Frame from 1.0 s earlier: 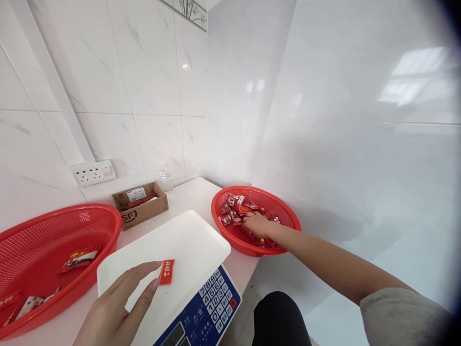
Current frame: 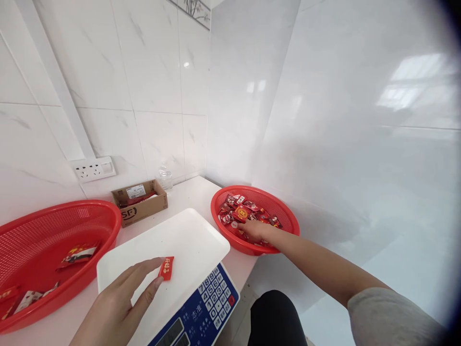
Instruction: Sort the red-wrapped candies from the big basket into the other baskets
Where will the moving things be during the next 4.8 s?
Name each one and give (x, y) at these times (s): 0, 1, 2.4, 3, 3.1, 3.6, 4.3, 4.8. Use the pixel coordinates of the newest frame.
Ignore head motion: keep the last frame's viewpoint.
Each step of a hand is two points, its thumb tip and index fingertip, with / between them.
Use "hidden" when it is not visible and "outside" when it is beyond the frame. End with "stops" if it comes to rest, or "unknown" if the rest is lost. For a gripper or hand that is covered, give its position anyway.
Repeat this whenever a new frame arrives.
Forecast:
small red candy with gold lettering: (166, 268) (166, 264) (149, 262) stops
left hand: (156, 279)/(162, 262) (171, 290)/(177, 266) (156, 285)/(156, 258) (152, 286)/(155, 258) stops
right hand: (249, 246)/(236, 230) (186, 266)/(170, 247) (254, 231)/(255, 228) (251, 203)/(246, 200) (251, 204)/(247, 201) (256, 230)/(255, 228) (258, 251)/(247, 242) (248, 229)/(245, 221)

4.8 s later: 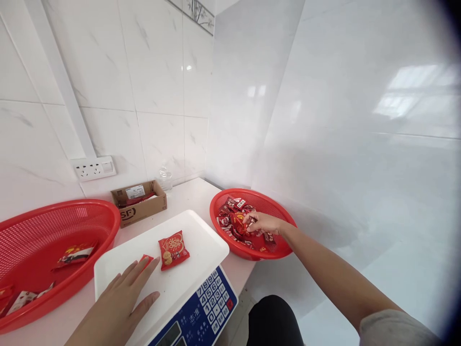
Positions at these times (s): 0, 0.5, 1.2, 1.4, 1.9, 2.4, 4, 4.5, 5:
small red candy with gold lettering: (147, 260) (147, 260) (141, 268) (138, 267) (137, 270) (144, 264) (148, 261) stops
dark red wrapped candy: hidden (227, 225) (186, 270) (176, 280) (173, 285) (183, 267) stops
left hand: (151, 290)/(155, 260) (155, 290)/(158, 259) (158, 297)/(171, 274) (155, 297)/(171, 281) (155, 289)/(164, 289) (157, 294)/(158, 269) (151, 287)/(159, 279) (150, 286)/(160, 275) (150, 287)/(162, 277)
right hand: (248, 231)/(245, 224) (219, 233)/(219, 225) (178, 276)/(169, 259) (181, 276)/(166, 263) (182, 264)/(170, 259) (186, 252)/(171, 245) (243, 223)/(235, 221) (249, 218)/(249, 214) (231, 218)/(230, 213)

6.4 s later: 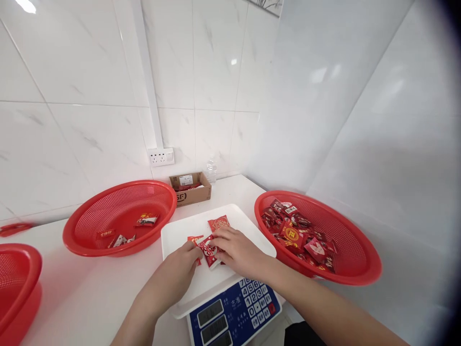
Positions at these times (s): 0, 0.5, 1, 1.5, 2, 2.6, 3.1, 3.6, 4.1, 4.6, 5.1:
red candy packet with white round logo: (210, 250) (208, 241) (207, 245) (207, 246) (205, 242) (207, 240) stops
left hand: (196, 257)/(205, 268) (200, 256)/(204, 241) (197, 253)/(201, 243) (198, 256)/(203, 258) (201, 253)/(202, 248) (201, 256)/(202, 246) (205, 254)/(204, 246) (206, 253)/(205, 242) (199, 255)/(203, 251) (203, 259)/(208, 259) (205, 255)/(208, 244)
right hand: (215, 252)/(207, 245) (215, 252)/(213, 228) (224, 255)/(220, 235) (231, 257)/(220, 249) (214, 271)/(207, 252) (216, 266)/(210, 248) (213, 266)/(207, 245) (210, 260)/(206, 242) (228, 250)/(226, 242) (230, 256)/(218, 250) (228, 244)/(225, 229)

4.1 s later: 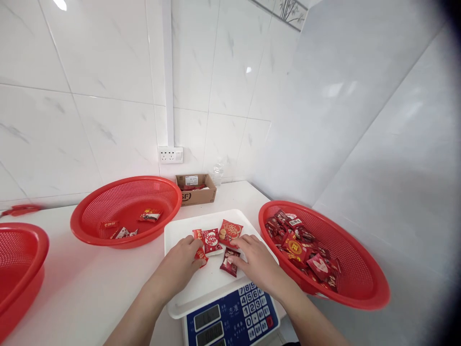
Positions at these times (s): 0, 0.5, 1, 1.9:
left hand: (201, 256)/(205, 253) (205, 260)/(210, 261) (208, 257)/(210, 246) (206, 253)/(202, 229)
right hand: (230, 255)/(229, 246) (232, 261)/(220, 253) (231, 249)/(228, 233) (304, 274)/(300, 264)

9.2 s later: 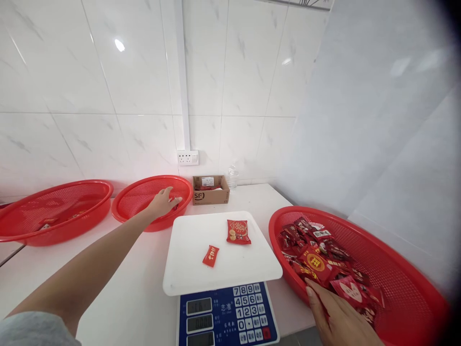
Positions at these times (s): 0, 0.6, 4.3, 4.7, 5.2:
square red biscuit packet: (238, 232) (242, 230) (155, 207) stops
small red candy with gold lettering: (210, 256) (232, 245) hidden hidden hidden
red polka-dot candy packet: hidden hidden (287, 236) (215, 249) (211, 253)
left hand: (182, 196)/(175, 188) (246, 260)/(251, 229) (182, 219)/(185, 218) (209, 246)/(217, 241) (211, 251)/(209, 255)
right hand: (310, 297)/(306, 280) (308, 293)/(307, 279) (297, 242)/(297, 250) (222, 254)/(224, 261) (213, 241)/(212, 255)

